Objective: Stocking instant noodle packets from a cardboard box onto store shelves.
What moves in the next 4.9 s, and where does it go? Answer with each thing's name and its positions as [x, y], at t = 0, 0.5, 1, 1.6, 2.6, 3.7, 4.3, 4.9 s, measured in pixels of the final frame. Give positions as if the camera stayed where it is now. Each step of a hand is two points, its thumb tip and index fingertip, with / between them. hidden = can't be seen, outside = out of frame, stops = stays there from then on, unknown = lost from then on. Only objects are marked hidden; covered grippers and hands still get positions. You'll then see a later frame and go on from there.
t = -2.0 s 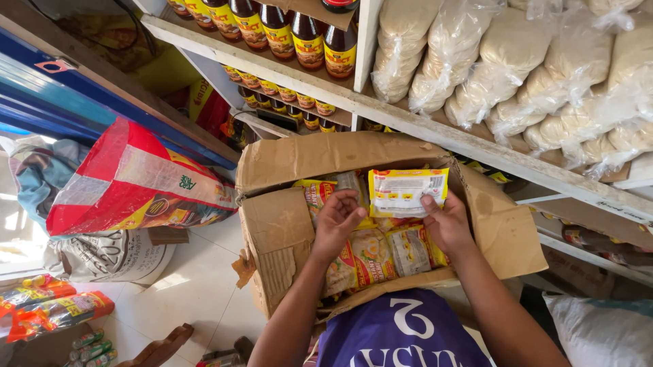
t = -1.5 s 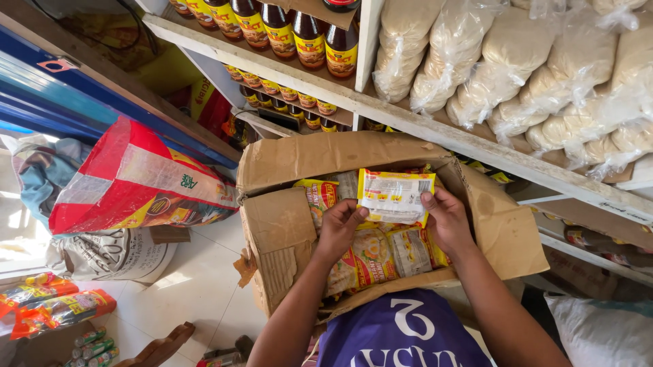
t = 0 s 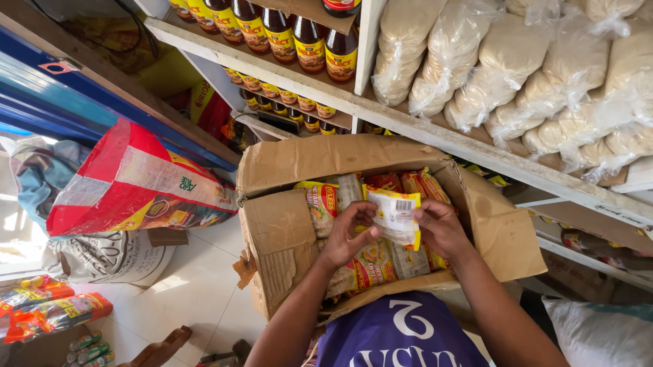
yellow Payless instant noodle packet: [393, 216] [377, 211] [380, 213] [448, 171] hidden hidden hidden hidden
left hand: [381, 232]/[376, 208] [373, 222]/[364, 204] [374, 223]/[368, 211] [422, 181]/[423, 160] unknown
right hand: [415, 214]/[414, 219] [419, 214]/[407, 215] [402, 218]/[404, 205] [484, 186]/[490, 173] unknown

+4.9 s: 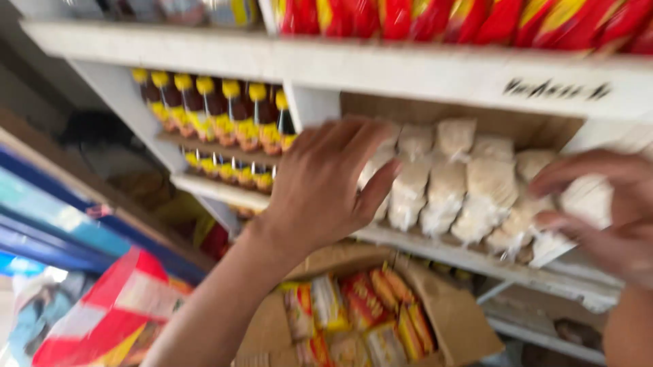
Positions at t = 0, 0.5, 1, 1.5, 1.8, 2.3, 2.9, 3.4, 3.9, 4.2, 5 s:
yellow Payless instant noodle packet: [388, 345] [388, 345] [383, 361] [341, 304] [339, 317] [349, 317] [349, 335] [359, 320] [343, 330] [343, 336] [346, 336]
left hand: [390, 157]/[387, 133] [329, 352]/[331, 340] [329, 346]/[330, 336] [299, 310]/[318, 308] [315, 325]/[323, 311] [328, 332]/[321, 332] [315, 329]/[323, 338] [305, 322]/[312, 328] [321, 331]/[319, 330] [317, 331]/[319, 334] [309, 326]/[310, 329]
right hand: [540, 228]/[544, 190] [366, 317]/[361, 310] [380, 334]/[375, 329] [364, 297]/[347, 306] [360, 312]/[350, 310] [359, 324]/[363, 315] [367, 314]/[367, 310] [378, 292]/[375, 304] [371, 308]/[371, 318] [369, 309]/[369, 313] [376, 304]/[367, 316]

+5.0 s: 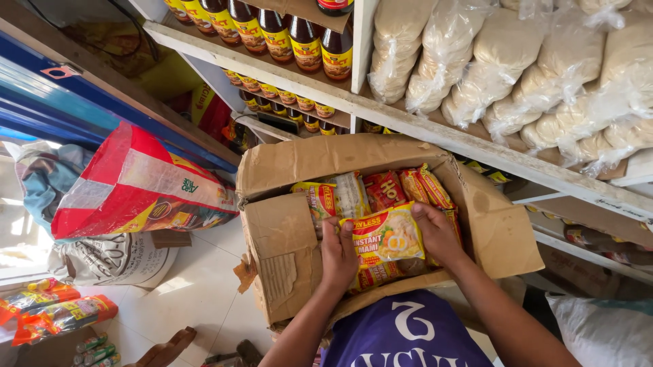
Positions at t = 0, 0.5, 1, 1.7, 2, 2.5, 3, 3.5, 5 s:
yellow Payless instant noodle packet: [385, 236] [391, 228] [389, 229] [388, 230] [385, 231] [395, 221] [475, 189] hidden hidden
left hand: [347, 222]/[346, 225] [365, 228]/[373, 225] [375, 248]/[371, 241] [371, 240]/[365, 237] [369, 235]/[363, 236] [386, 239]/[378, 219] [458, 219]/[456, 175] unknown
right hand: [419, 207]/[406, 217] [428, 197]/[414, 215] [421, 204]/[412, 217] [423, 206]/[422, 220] [410, 214]/[415, 219] [393, 261]/[420, 203] [473, 217]/[516, 170] unknown

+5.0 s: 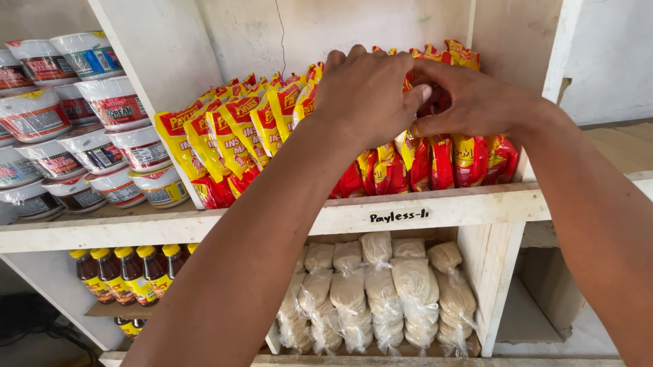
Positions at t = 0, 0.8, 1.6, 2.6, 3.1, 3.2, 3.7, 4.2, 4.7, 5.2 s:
left hand: [418, 91]/[398, 77] outside outside outside outside outside outside outside outside outside
right hand: [423, 132]/[398, 82] outside outside outside outside outside outside outside outside outside

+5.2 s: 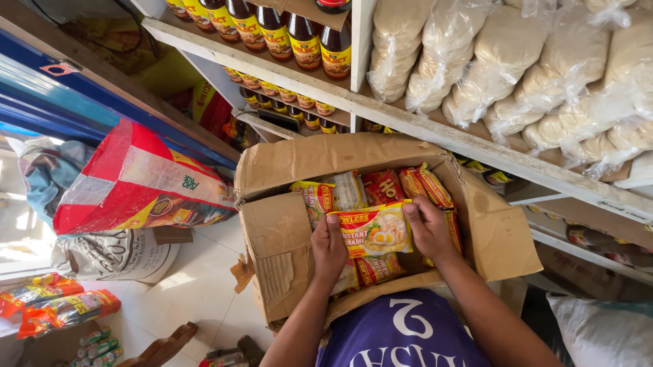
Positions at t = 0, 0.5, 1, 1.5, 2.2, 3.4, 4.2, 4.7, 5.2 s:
yellow Payless instant noodle packet: [373, 230] [372, 226] [376, 214] [386, 202] [377, 216] [373, 210] [386, 205] [380, 211] [384, 214]
left hand: [330, 216]/[345, 232] [329, 215]/[341, 233] [335, 209]/[348, 215] [355, 218]/[361, 233] [373, 246]/[376, 241] [366, 226]/[362, 218] [365, 230]/[348, 220] [362, 228]/[357, 215] [355, 220]/[333, 189]
right hand: [410, 204]/[408, 219] [410, 199]/[403, 212] [412, 199]/[409, 205] [423, 187]/[421, 193] [398, 225]/[385, 203] [405, 203]/[404, 207] [424, 213]/[421, 215] [418, 204]/[415, 202] [417, 206]/[414, 176]

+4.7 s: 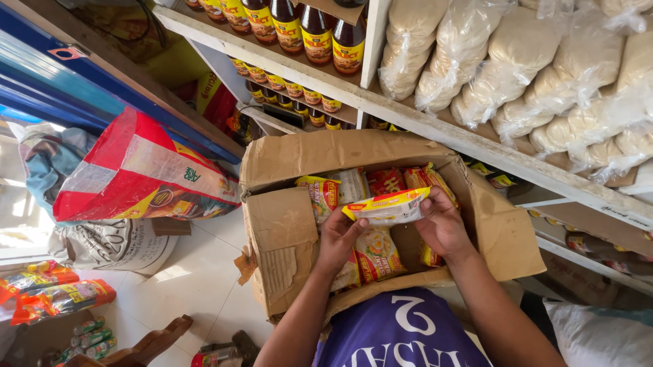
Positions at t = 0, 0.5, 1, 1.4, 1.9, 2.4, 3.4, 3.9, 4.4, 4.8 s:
yellow Payless instant noodle packet: [388, 207] [392, 210] [392, 214] [395, 212] [392, 213] [361, 227] [380, 209] [381, 210] [473, 189] hidden
left hand: [369, 223]/[364, 210] [363, 214]/[341, 182] [357, 212]/[359, 204] [363, 217]/[357, 196] [367, 220]/[363, 197] [319, 216]/[369, 213] [340, 217]/[362, 203] [369, 222]/[372, 215] [482, 216]/[499, 169] unknown
right hand: [426, 201]/[423, 199] [425, 203]/[423, 174] [430, 199]/[413, 174] [434, 204]/[414, 182] [436, 210]/[408, 190] [426, 214]/[405, 192] [412, 199]/[413, 196] [413, 204]/[413, 200] [505, 193]/[517, 173] unknown

